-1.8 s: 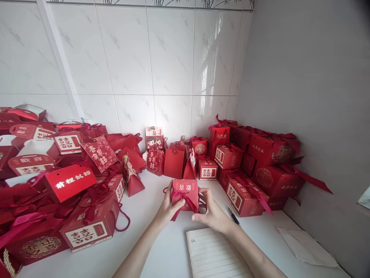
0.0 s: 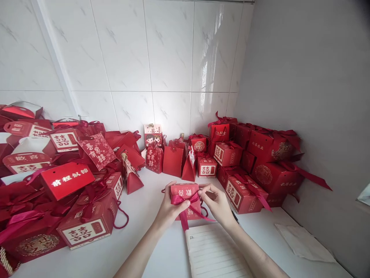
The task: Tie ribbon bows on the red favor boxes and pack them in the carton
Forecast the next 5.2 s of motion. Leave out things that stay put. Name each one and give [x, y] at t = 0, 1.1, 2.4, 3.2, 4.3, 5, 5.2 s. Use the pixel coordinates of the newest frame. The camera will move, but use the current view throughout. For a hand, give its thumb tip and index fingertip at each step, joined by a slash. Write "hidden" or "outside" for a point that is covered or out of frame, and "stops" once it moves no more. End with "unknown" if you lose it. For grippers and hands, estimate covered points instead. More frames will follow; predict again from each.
red favor box with ribbon bow: [186, 201] [180, 195] [180, 194] [178, 194] [186, 198] stops
left hand: [188, 199]/[176, 182] [180, 190]/[168, 185] [179, 190]/[170, 186] [178, 189]/[170, 185] [188, 195]/[172, 187] [174, 190]/[175, 195] [174, 190]/[175, 194]
right hand: [199, 192]/[202, 197] [179, 216]/[189, 229] [186, 215]/[189, 229] [198, 211]/[195, 217] [196, 193]/[203, 200] [198, 192]/[202, 201] [199, 190]/[203, 200]

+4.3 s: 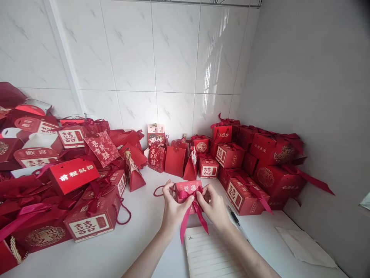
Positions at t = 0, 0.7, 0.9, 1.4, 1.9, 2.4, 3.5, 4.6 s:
red favor box with ribbon bow: [188, 196] [189, 195] [189, 193] [191, 193] [192, 200] [193, 203] [202, 193] [178, 190]
left hand: [190, 194]/[175, 185] [177, 188]/[177, 192] [176, 188]/[177, 191] [179, 186]/[180, 194] [176, 183]/[181, 184] [180, 188]/[181, 180] [159, 184]/[161, 180] [179, 186]/[166, 180]
right hand: [198, 191]/[205, 198] [200, 190]/[204, 199] [201, 189]/[205, 199] [204, 187]/[208, 197] [206, 186]/[209, 195] [203, 191]/[198, 182] [211, 183]/[211, 173] [206, 189]/[203, 191]

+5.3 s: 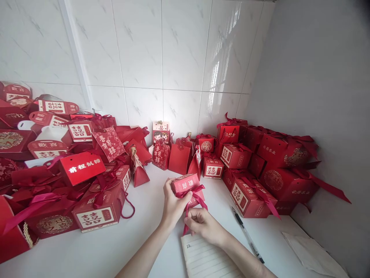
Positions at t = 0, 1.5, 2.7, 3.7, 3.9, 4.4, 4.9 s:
red favor box with ribbon bow: [187, 192] [188, 193] [195, 195] stops
left hand: [188, 192]/[176, 180] [188, 190]/[176, 180] [184, 187]/[178, 194] [182, 191]/[179, 201] [183, 191]/[180, 200] [182, 186]/[178, 199] [185, 188]/[179, 200]
right hand: [182, 218]/[193, 227] [202, 212]/[210, 217] [204, 190]/[209, 201] [206, 189]/[213, 200] [206, 190]/[213, 201] [208, 188]/[214, 200] [209, 187]/[215, 200]

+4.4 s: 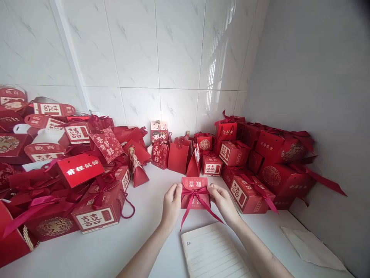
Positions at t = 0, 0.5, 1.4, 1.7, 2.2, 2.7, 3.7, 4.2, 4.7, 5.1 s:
left hand: [181, 184]/[178, 197] [185, 186]/[179, 198] [186, 187]/[179, 198] [183, 184]/[180, 197] [191, 198]/[194, 202] [191, 199]/[193, 203] [187, 194]/[187, 177] [198, 200]/[185, 186] [194, 196]/[186, 184] [178, 182]/[181, 182]
right hand: [207, 185]/[213, 197] [208, 184]/[215, 196] [208, 191]/[212, 178] [201, 215]/[208, 174] [195, 207]/[207, 174] [196, 207]/[211, 176] [210, 181]/[199, 190] [210, 181]/[199, 186] [210, 181]/[198, 188] [199, 205]/[213, 176]

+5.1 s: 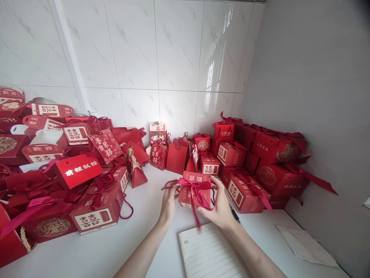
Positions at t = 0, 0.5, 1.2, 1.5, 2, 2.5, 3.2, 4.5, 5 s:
left hand: [175, 183]/[178, 183] [175, 184]/[176, 180] [191, 205]/[196, 206] [192, 205]/[197, 207] [190, 203]/[194, 205] [189, 200]/[192, 204] [188, 198]/[192, 202] [192, 203]/[195, 207] [191, 210]/[196, 210]

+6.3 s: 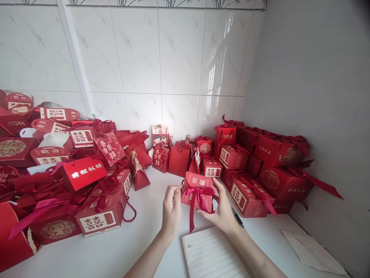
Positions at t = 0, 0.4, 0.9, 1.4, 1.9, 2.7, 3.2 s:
left hand: [177, 189]/[183, 191] [180, 188]/[183, 192] [183, 196]/[184, 196] [193, 211]/[202, 211] stops

